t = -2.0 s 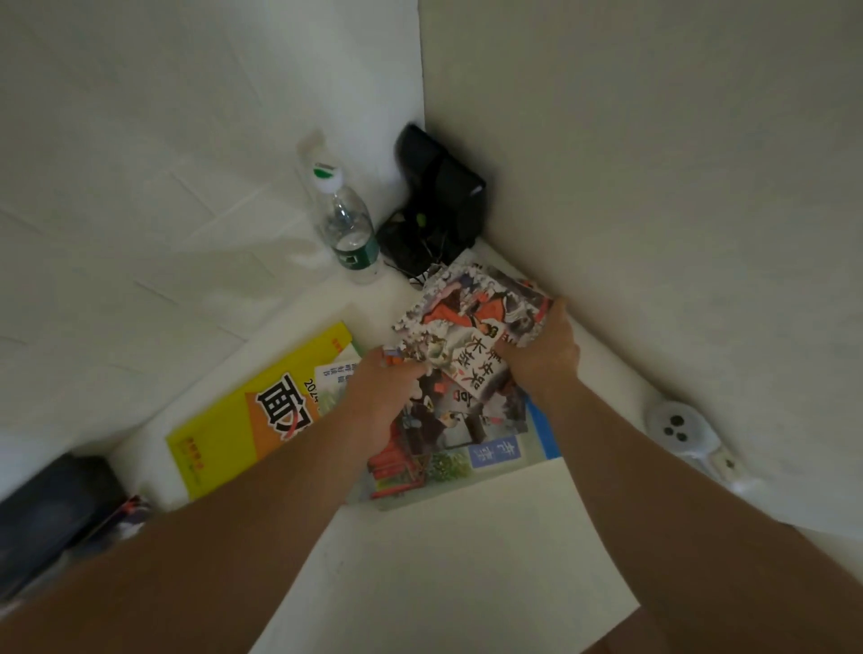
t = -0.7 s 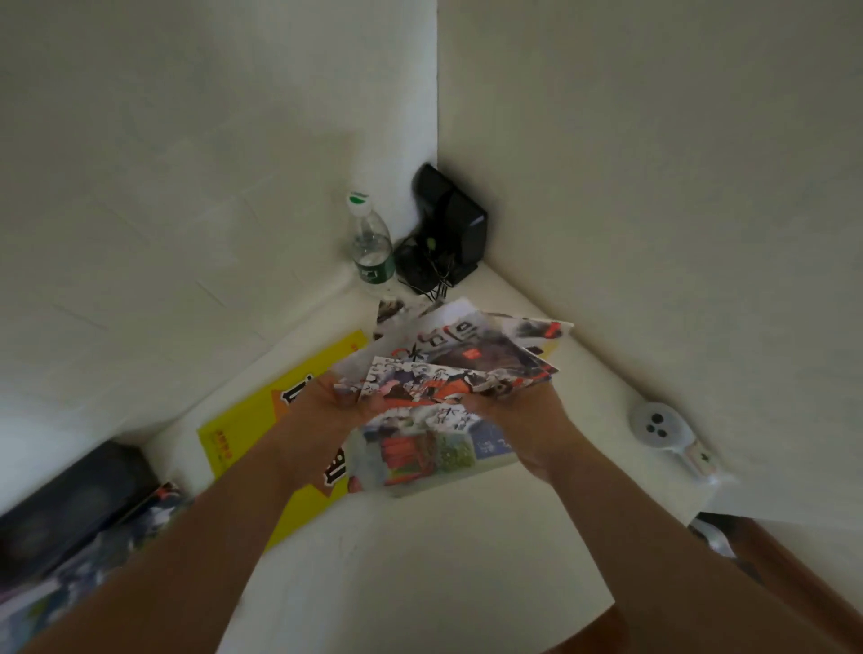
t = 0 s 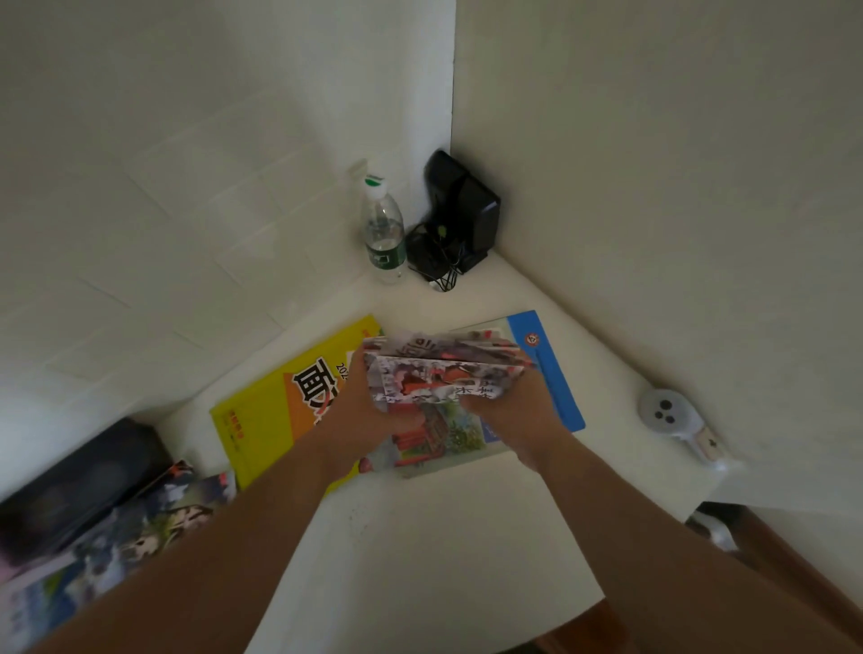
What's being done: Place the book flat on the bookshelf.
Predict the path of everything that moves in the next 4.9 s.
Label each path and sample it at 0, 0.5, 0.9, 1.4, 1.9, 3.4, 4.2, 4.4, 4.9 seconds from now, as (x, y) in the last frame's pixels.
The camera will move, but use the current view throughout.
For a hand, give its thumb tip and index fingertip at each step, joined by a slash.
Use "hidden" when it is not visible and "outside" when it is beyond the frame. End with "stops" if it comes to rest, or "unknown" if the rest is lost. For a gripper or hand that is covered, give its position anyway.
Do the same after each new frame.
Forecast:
stack of picture books with red-robed figure cover: (442, 373) (445, 372) (439, 384) (429, 374) (399, 416) outside (8, 621) outside outside
left hand: (421, 412)/(393, 345) (424, 346)/(407, 338) (367, 357)/(384, 355) (410, 394)/(410, 372) (366, 410)/(380, 397) outside outside outside outside
right hand: (459, 399)/(473, 355) (447, 395)/(466, 359) (464, 400)/(462, 375) (464, 379)/(469, 365) (438, 417)/(455, 394) (104, 601)/(145, 553) (172, 615)/(195, 556) outside/(92, 609) outside/(91, 621)

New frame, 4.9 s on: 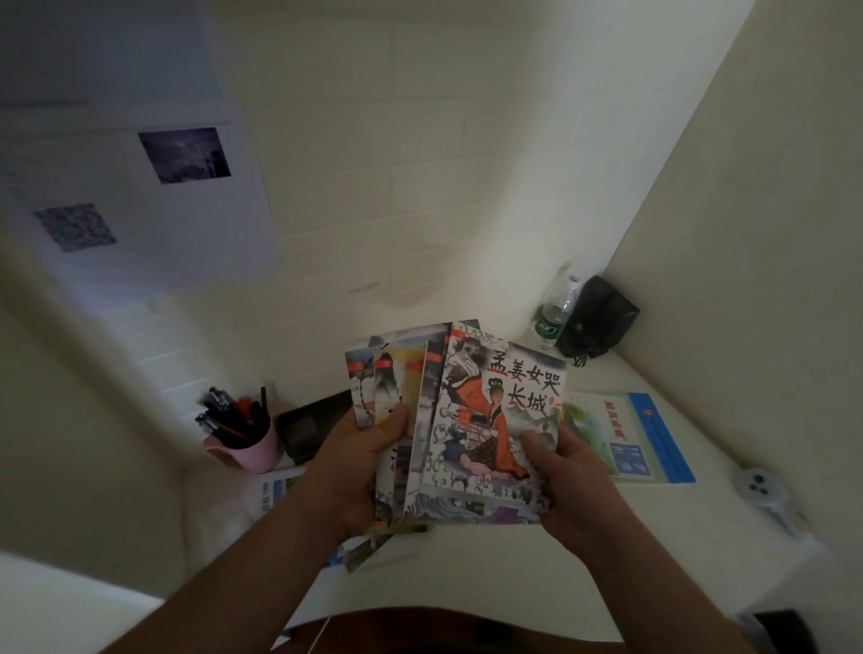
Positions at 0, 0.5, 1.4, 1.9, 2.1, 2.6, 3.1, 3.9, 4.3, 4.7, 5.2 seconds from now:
stack of picture books with red-robed figure cover: (465, 425) (474, 402) (465, 408) (457, 402) (469, 392) (455, 389) (482, 387) (500, 414) (514, 510) (505, 516) (554, 337)
left hand: (403, 411)/(420, 403) (386, 382)/(391, 374) (410, 374)/(417, 393) (404, 378)/(407, 396) (372, 367)/(376, 368) (396, 364)/(408, 370) (384, 363)/(395, 356) (502, 444)/(495, 408) (485, 525)/(486, 503) (488, 534)/(486, 513) unknown
right hand: (522, 435)/(507, 420) (573, 413)/(565, 398) (526, 415)/(519, 405) (528, 412)/(525, 402) (582, 399)/(580, 386) (523, 416)/(517, 404) (578, 410)/(570, 389) (517, 435)/(522, 401) (526, 528)/(528, 500) (514, 527)/(526, 519) unknown

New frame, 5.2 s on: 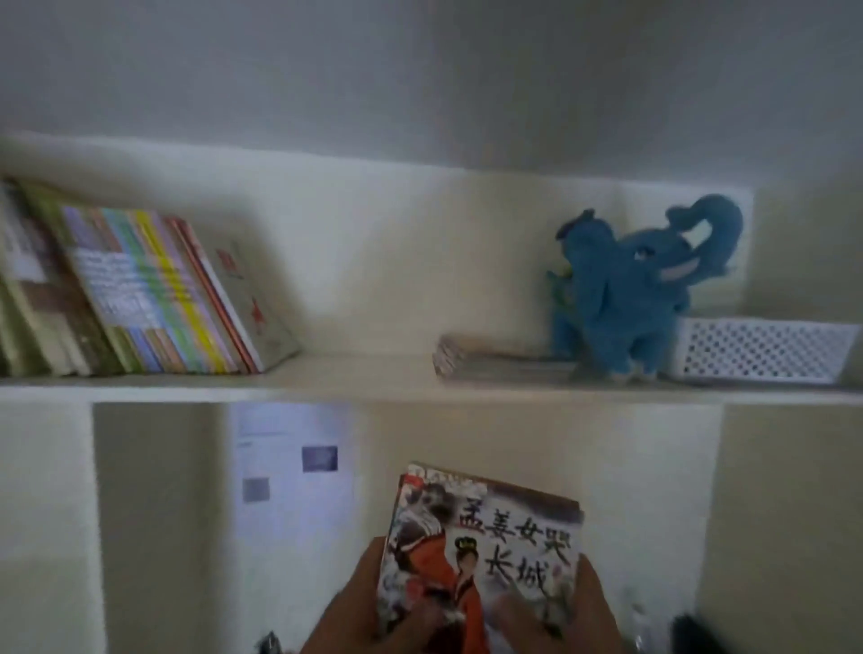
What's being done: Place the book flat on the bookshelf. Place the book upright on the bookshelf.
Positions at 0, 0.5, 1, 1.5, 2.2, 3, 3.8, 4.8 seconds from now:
stack of picture books with red-robed figure cover: (487, 621) (473, 284) (494, 327) (484, 335) hidden hidden hidden (323, 367)

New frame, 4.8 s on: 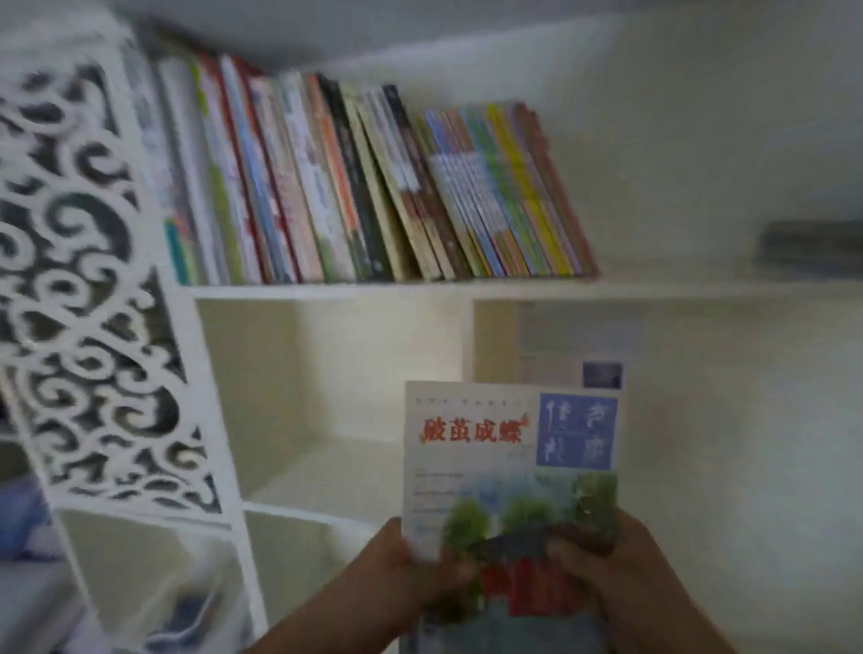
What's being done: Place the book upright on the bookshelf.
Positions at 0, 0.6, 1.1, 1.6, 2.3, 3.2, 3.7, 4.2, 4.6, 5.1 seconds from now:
white book with red house cover: (512, 519) outside (31, 121) (67, 110) (137, 115) (271, 155) (263, 150) (218, 147) (221, 148) (218, 165)
left hand: (483, 571)/(485, 507) (83, 381)/(36, 336) (58, 183)/(53, 159) (96, 164)/(93, 139) (133, 185)/(133, 163) (218, 109)/(258, 141) (271, 111)/(313, 141) (291, 225)/(261, 224) (282, 231)/(258, 222) (308, 373)/(298, 332)
right hand: (539, 566)/(532, 508) (257, 228)/(241, 176) (251, 171)/(235, 64) (247, 164)/(226, 66) (264, 144)/(279, 128) (275, 148)/(281, 114) (241, 123)/(270, 95) (207, 150)/(249, 58) (235, 164)/(254, 53) (316, 373)/(297, 322)

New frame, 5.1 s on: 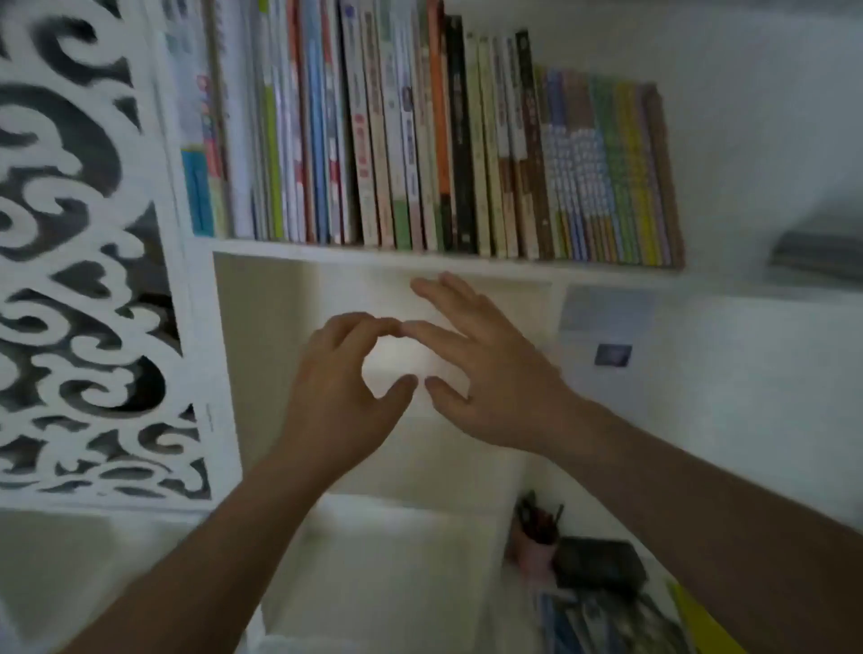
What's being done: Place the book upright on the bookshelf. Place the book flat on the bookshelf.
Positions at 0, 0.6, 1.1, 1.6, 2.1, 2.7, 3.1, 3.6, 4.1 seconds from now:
stack of picture books with dark olive cover: (634, 627) (634, 627) outside outside (740, 645) outside outside (780, 639) (729, 598)
left hand: (410, 376)/(400, 330) outside outside outside outside outside (774, 628)/(794, 653) (693, 577)/(697, 591) (681, 558)/(682, 560)
right hand: (423, 377)/(401, 319) outside outside outside outside outside outside outside (776, 634)/(768, 621)

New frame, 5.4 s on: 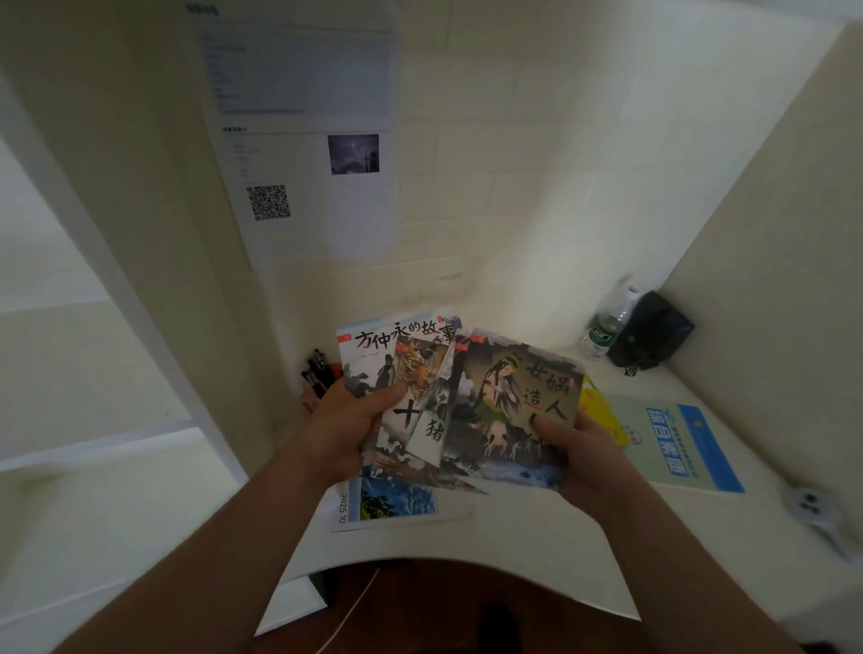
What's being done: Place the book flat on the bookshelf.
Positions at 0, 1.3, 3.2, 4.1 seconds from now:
stack of picture books with dark olive cover: (458, 405) (474, 397) (763, 160) outside
left hand: (406, 392)/(413, 381) (394, 377)/(398, 364) unknown
right hand: (533, 425)/(527, 405) (574, 419)/(569, 401) (720, 209)/(783, 109) outside

